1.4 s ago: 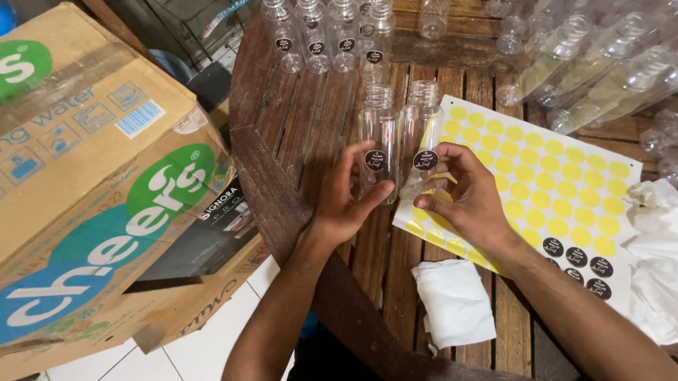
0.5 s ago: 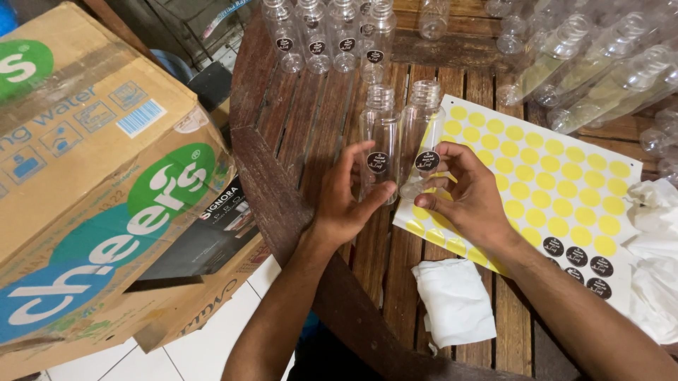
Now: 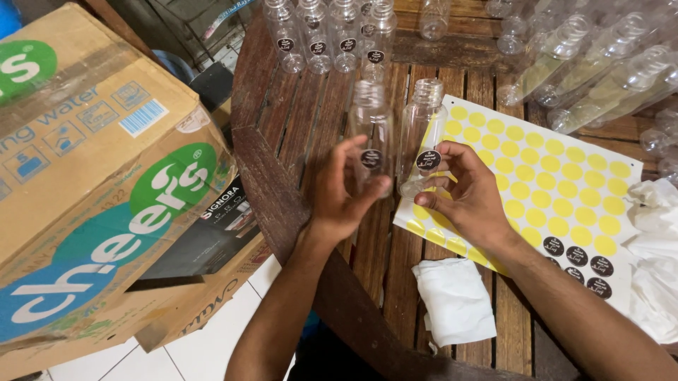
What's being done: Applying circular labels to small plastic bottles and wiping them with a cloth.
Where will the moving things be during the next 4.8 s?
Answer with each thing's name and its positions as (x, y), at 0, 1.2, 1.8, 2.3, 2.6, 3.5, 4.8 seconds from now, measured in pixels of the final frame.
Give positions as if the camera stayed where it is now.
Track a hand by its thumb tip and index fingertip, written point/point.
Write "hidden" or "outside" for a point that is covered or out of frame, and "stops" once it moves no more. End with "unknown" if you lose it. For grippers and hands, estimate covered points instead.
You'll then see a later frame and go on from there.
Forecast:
clear plastic bottle with black label: (372, 142) (317, 115) stops
clear plastic bottle with black label: (424, 141) (406, 168) (410, 166) (407, 168) stops
round black label: (428, 160) (414, 188) (418, 186) (415, 193) stops
left hand: (391, 185)/(366, 142) (406, 162)/(418, 136) (417, 164)/(414, 144) (411, 165)/(413, 151) (410, 165)/(413, 153) (394, 164)/(408, 139) (397, 166)/(411, 146)
right hand: (413, 200)/(432, 153) (403, 230)/(415, 172) (429, 193)/(426, 187) (427, 205)/(423, 207) stops

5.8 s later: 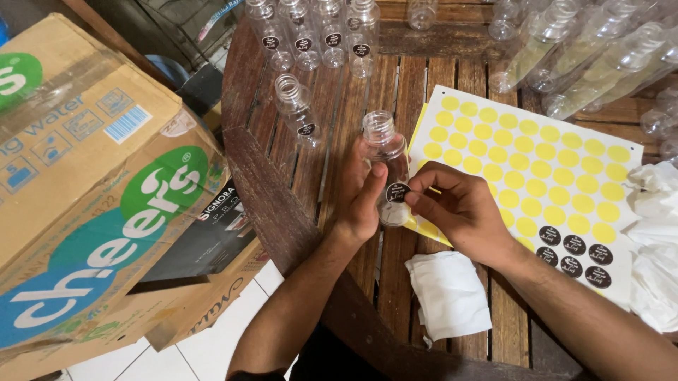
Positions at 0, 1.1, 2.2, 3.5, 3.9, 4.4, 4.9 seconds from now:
clear plastic bottle with black label: (298, 111) (298, 111) (298, 111) (298, 111) (298, 111) (298, 111) (335, 123)
clear plastic bottle with black label: (387, 167) (386, 169) (383, 169) (385, 170) (385, 168) (395, 150) (405, 140)
round black label: (397, 193) (396, 193) (398, 190) (397, 191) (394, 185) (403, 167) (412, 157)
left hand: (373, 163)/(390, 136) (376, 164)/(393, 136) (398, 188)/(391, 142) (396, 190)/(392, 141) (385, 192)/(389, 137) (337, 157)/(248, 131) (361, 165)/(341, 135)
right hand: (412, 197)/(408, 201) (411, 199)/(408, 203) (409, 202)/(405, 201) (413, 206)/(406, 206) (405, 214)/(415, 192) (395, 205)/(409, 163) (401, 194)/(417, 154)

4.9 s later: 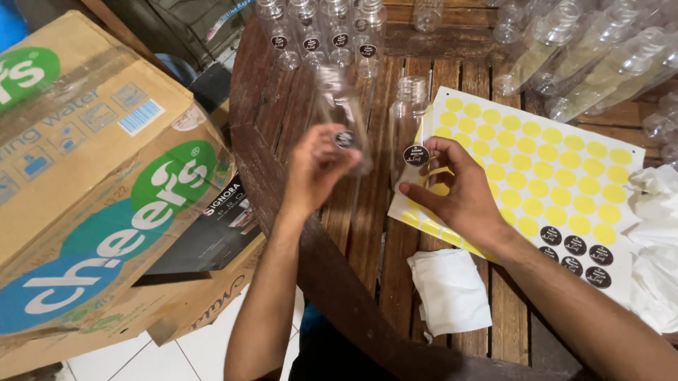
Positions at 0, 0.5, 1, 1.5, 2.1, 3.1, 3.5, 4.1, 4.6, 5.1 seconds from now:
clear plastic bottle with black label: (342, 121) (371, 140) (371, 139) (371, 139) (332, 124) (296, 108) stops
clear plastic bottle with black label: (410, 139) (412, 137) (413, 136) (413, 137) (413, 138) (407, 144) (407, 146) (412, 157) (413, 162) (389, 140)
round black label: (416, 156) (417, 154) (418, 154) (417, 154) (417, 157) (414, 162) (414, 163) (414, 172) (413, 180) (391, 156)
left hand: (366, 163)/(348, 133) (380, 180)/(367, 149) (382, 179)/(367, 149) (381, 178)/(367, 148) (351, 156)/(327, 133) (310, 141)/(263, 101) (426, 181)/(404, 129) (402, 174)/(408, 135) (395, 177)/(402, 140) (365, 154)/(385, 122)
right hand: (405, 191)/(422, 153) (406, 190)/(422, 151) (404, 192)/(419, 154) (404, 193)/(418, 155) (405, 192)/(419, 154) (400, 199)/(413, 157) (400, 202)/(413, 156) (412, 186)/(424, 156) (420, 179)/(422, 158) (446, 200)/(453, 198)

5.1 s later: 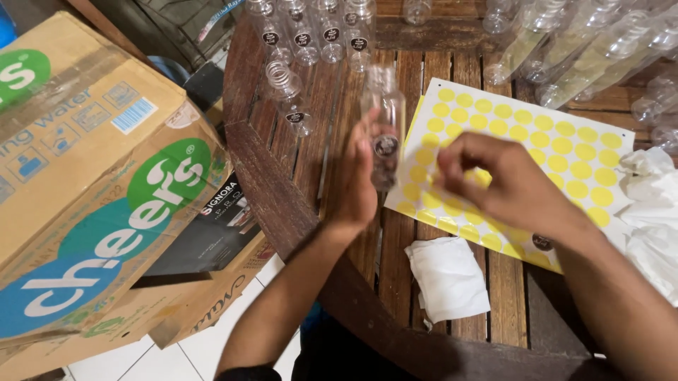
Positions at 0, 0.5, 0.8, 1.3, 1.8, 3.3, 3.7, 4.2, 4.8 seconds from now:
clear plastic bottle with black label: (383, 129) (404, 103) (410, 125) (413, 144) (410, 135) (400, 129) (406, 131) (373, 114) (403, 122)
round black label: (386, 145) (404, 117) (410, 136) (410, 142) (410, 148) (389, 131) (376, 127) (363, 123) hidden
folded white cloth: (448, 279) (441, 282) (489, 165) (418, 115) (424, 124) (415, 122) (402, 113) (379, 153) (420, 134)
left hand: (359, 143)/(379, 113) (392, 111)/(407, 88) (397, 132)/(416, 110) (401, 134)/(429, 137) (397, 141)/(415, 119) (388, 123)/(394, 97) (407, 129)/(416, 105) (354, 114)/(362, 94) (407, 142)/(404, 110)
right hand: (441, 187)/(448, 185) (426, 292)/(424, 291) (520, 152)/(514, 143) (422, 172)/(393, 131) (423, 142)/(426, 94) (433, 165)/(420, 112) (396, 181)/(394, 110) (390, 201)/(378, 157) (424, 139)/(423, 103)

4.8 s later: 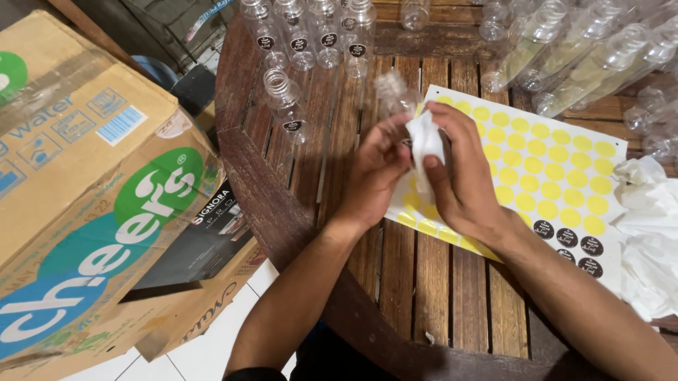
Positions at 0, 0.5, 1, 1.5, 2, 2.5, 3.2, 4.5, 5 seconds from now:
clear plastic bottle with black label: (406, 132) (416, 140) (424, 169) (413, 149) (417, 144) (429, 158) (420, 155) (430, 177) (425, 173)
folded white cloth: (425, 146) (425, 135) (435, 123) (399, 173) (399, 179) (446, 123) (406, 162) (452, 129) (473, 122)
left hand: (410, 153)/(405, 119) (413, 146)/(413, 116) (418, 155)/(438, 149) (393, 162)/(411, 152) (397, 172)/(410, 163) (410, 144)/(431, 136) (394, 143)/(421, 146) (415, 147)/(454, 167) (403, 144)/(446, 154)
right hand: (429, 151)/(428, 115) (419, 154)/(424, 100) (433, 144)/(414, 107) (473, 128)/(378, 168) (399, 201)/(372, 166) (445, 151)/(444, 107) (412, 183)/(393, 159) (455, 123)/(436, 107) (488, 104)/(456, 93)

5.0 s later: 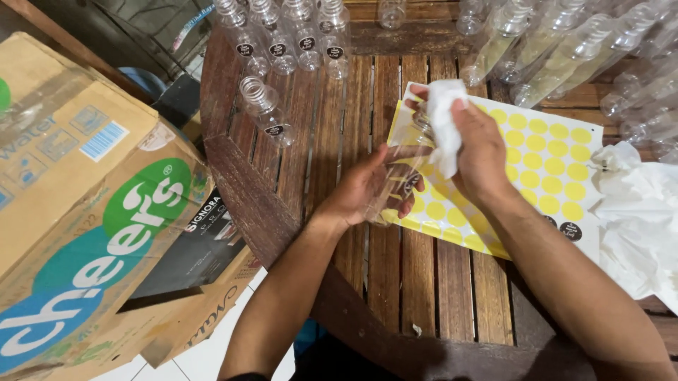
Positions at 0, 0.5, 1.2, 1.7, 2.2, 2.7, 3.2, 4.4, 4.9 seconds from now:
clear plastic bottle with black label: (405, 173) (406, 188) (415, 189) (426, 169) (368, 140) (410, 154) (380, 135) (403, 137) (435, 128)
round black label: (411, 182) (414, 201) hidden hidden hidden hidden hidden (416, 114) (440, 110)
folded white cloth: (446, 122) (437, 136) (444, 132) (444, 129) (382, 178) (420, 135) (383, 165) (456, 127) (490, 96)
left hand: (381, 145)/(426, 153) (393, 157)/(435, 176) (410, 168)/(430, 182) (429, 180)/(429, 156) (365, 147)/(385, 131) (394, 151)/(423, 141) (362, 131)/(392, 115) (417, 161)/(355, 115) (401, 163)/(393, 176)
right hand: (459, 104)/(428, 94) (428, 129)/(407, 120) (435, 131)/(426, 108) (437, 122)/(425, 108) (377, 175)/(381, 131) (425, 145)/(397, 138) (379, 175)/(405, 107) (464, 110)/(431, 102) (491, 79)/(468, 76)

